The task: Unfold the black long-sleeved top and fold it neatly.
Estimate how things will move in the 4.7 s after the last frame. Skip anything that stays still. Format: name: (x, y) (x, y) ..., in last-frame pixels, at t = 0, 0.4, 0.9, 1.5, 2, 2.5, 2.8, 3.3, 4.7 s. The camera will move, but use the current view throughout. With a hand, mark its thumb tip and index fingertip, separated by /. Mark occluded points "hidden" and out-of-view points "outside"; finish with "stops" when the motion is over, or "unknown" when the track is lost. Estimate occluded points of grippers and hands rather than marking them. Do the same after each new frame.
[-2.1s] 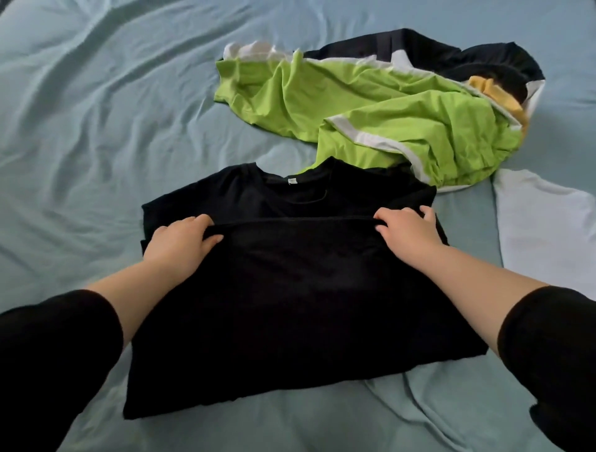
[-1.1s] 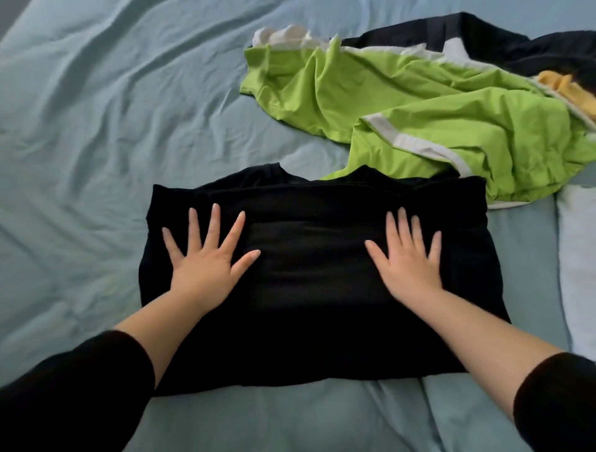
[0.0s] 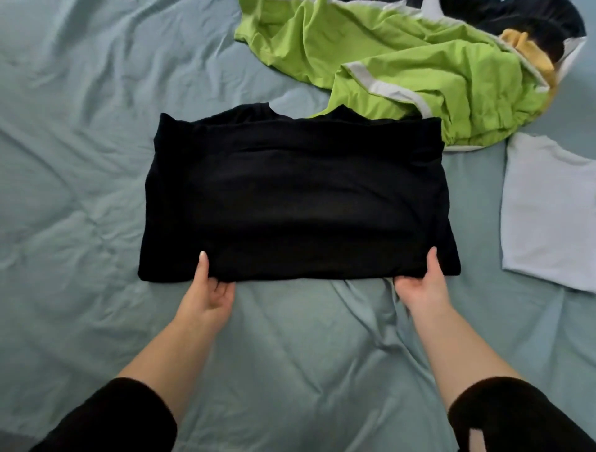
black long-sleeved top: (298, 198) (309, 243) (318, 293) (305, 286) (298, 303) (244, 286) (239, 293) (246, 291) (101, 150)
left hand: (209, 250)/(222, 254) (205, 301)/(205, 300) (279, 361)/(302, 407) (469, 264)/(427, 259) (320, 227)/(319, 226) (189, 222)/(194, 224) (236, 232)/(223, 193) (229, 294)/(227, 257) (9, 103)/(8, 84)
right hand: (426, 242)/(411, 242) (438, 313)/(429, 311) (471, 358)/(457, 354) (388, 394)/(399, 350) (299, 387)/(299, 352) (147, 388)/(168, 341) (253, 256)/(262, 226) (263, 276)/(272, 246) (149, 149)/(166, 128)

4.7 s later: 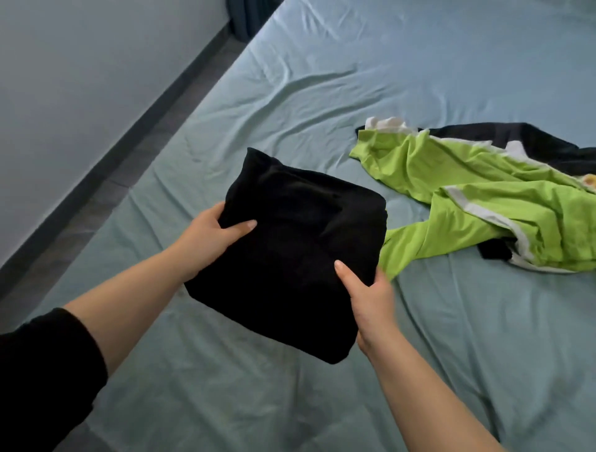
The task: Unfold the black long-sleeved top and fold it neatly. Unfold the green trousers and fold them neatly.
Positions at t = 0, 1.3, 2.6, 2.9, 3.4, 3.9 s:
black long-sleeved top: (293, 253) (270, 242) stops
green trousers with white stripes: (484, 200) (507, 235) (435, 443) (422, 442) (419, 433) (406, 448)
left hand: (257, 222)/(253, 208) (433, 373)/(398, 327) outside (493, 426)/(464, 353) (447, 449)/(449, 445) (410, 389)/(397, 391)
right hand: (337, 262)/(347, 248) (380, 414)/(387, 436) outside outside outside/(543, 431) outside

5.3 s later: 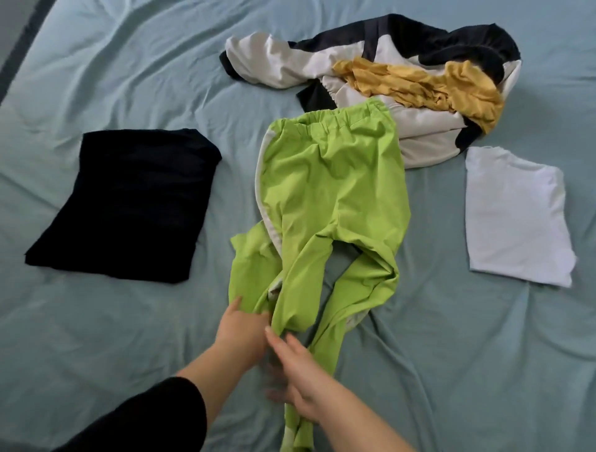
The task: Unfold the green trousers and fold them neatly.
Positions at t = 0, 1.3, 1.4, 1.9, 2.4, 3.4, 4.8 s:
green trousers with white stripes: (326, 224) (308, 278) (309, 287) (311, 293) (316, 285) (369, 345) (350, 294)
left hand: (265, 330)/(266, 319) (205, 432)/(207, 435) (206, 447)/(208, 442) outside/(205, 434) (335, 431)/(319, 409) outside (372, 440)/(369, 437)
right hand: (262, 328)/(265, 330) (258, 435)/(269, 422) outside/(265, 449) outside/(318, 438) outside outside outside

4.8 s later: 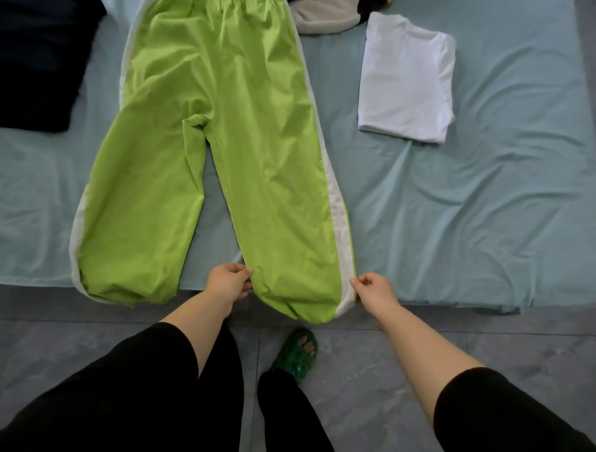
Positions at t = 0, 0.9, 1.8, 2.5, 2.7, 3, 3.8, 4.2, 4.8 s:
green trousers with white stripes: (223, 130) (214, 134) (212, 124) (220, 110) (211, 108) (220, 118) (211, 119) (239, 122) (282, 149)
left hand: (250, 270)/(250, 269) (132, 105)/(133, 113) (132, 59)/(126, 66) (143, 30)/outside (194, 90)/(186, 58) (177, 110)/(162, 81) (107, 154)/(102, 152) (209, 202)/(203, 173) (341, 252)/(329, 237)
right hand: (349, 279)/(355, 288) (170, 138)/(173, 118) (208, 67)/(224, 54) (291, 5)/outside (206, 100)/(206, 70) (231, 90)/(251, 75) (196, 154)/(195, 168) (172, 173)/(195, 170) (326, 218)/(330, 215)

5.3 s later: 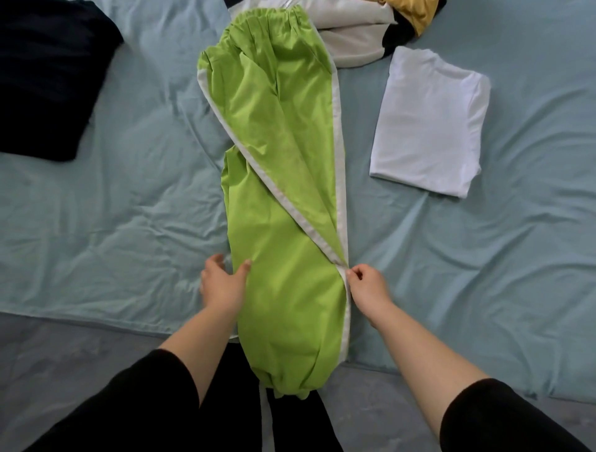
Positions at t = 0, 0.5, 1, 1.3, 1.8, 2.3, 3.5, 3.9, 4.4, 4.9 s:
green trousers with white stripes: (284, 205) (277, 211) (272, 202) (255, 210) (245, 203) (257, 194) (283, 134) (283, 154) (278, 161) (276, 171)
left hand: (247, 261)/(224, 257) (239, 252)/(227, 251) (221, 177)/(222, 182) (188, 203)/(188, 209) (210, 139)/(210, 118) (217, 121)/(218, 117) (253, 38)/outside (259, 145)/(254, 113) (270, 196)/(263, 162) (254, 330)/(268, 266)
right hand: (348, 269)/(345, 279) (310, 283)/(331, 259) (292, 183)/(291, 198) (303, 208)/(301, 217) (202, 186)/(222, 132) (310, 127)/(311, 129) (334, 37)/(361, 17) (309, 151)/(318, 126) (287, 200)/(297, 174) (308, 309)/(303, 281)

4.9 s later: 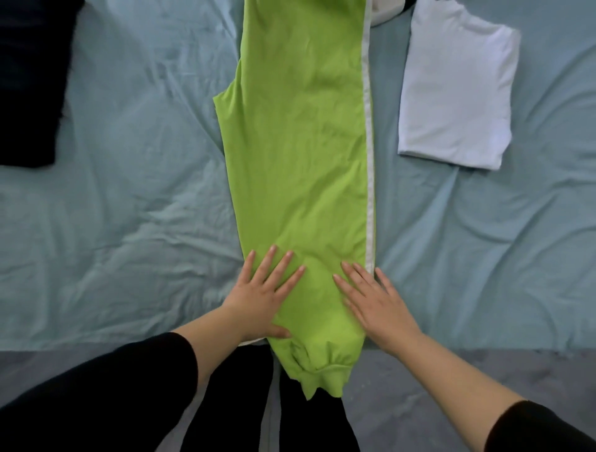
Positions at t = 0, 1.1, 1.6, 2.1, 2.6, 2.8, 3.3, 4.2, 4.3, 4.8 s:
green trousers with white stripes: (298, 158) (311, 193) (310, 192) (310, 209) (308, 193) (308, 194) (309, 191) (313, 198) (315, 221) (314, 260)
left hand: (296, 333)/(303, 265) (287, 313)/(291, 305) (279, 270)/(267, 293) (295, 287)/(271, 280) (288, 235)/(264, 221) (325, 241)/(314, 200) (348, 196)/(287, 164) (313, 205)/(299, 192) (278, 221)/(306, 235) (285, 251)/(274, 253)
right hand: (349, 304)/(338, 274) (368, 334)/(348, 323) (363, 262)/(364, 278) (356, 268)/(361, 269) (347, 228)/(351, 219) (333, 241)/(331, 209) (354, 136)/(368, 109) (378, 152)/(367, 140) (379, 204)/(367, 186) (369, 272)/(376, 249)

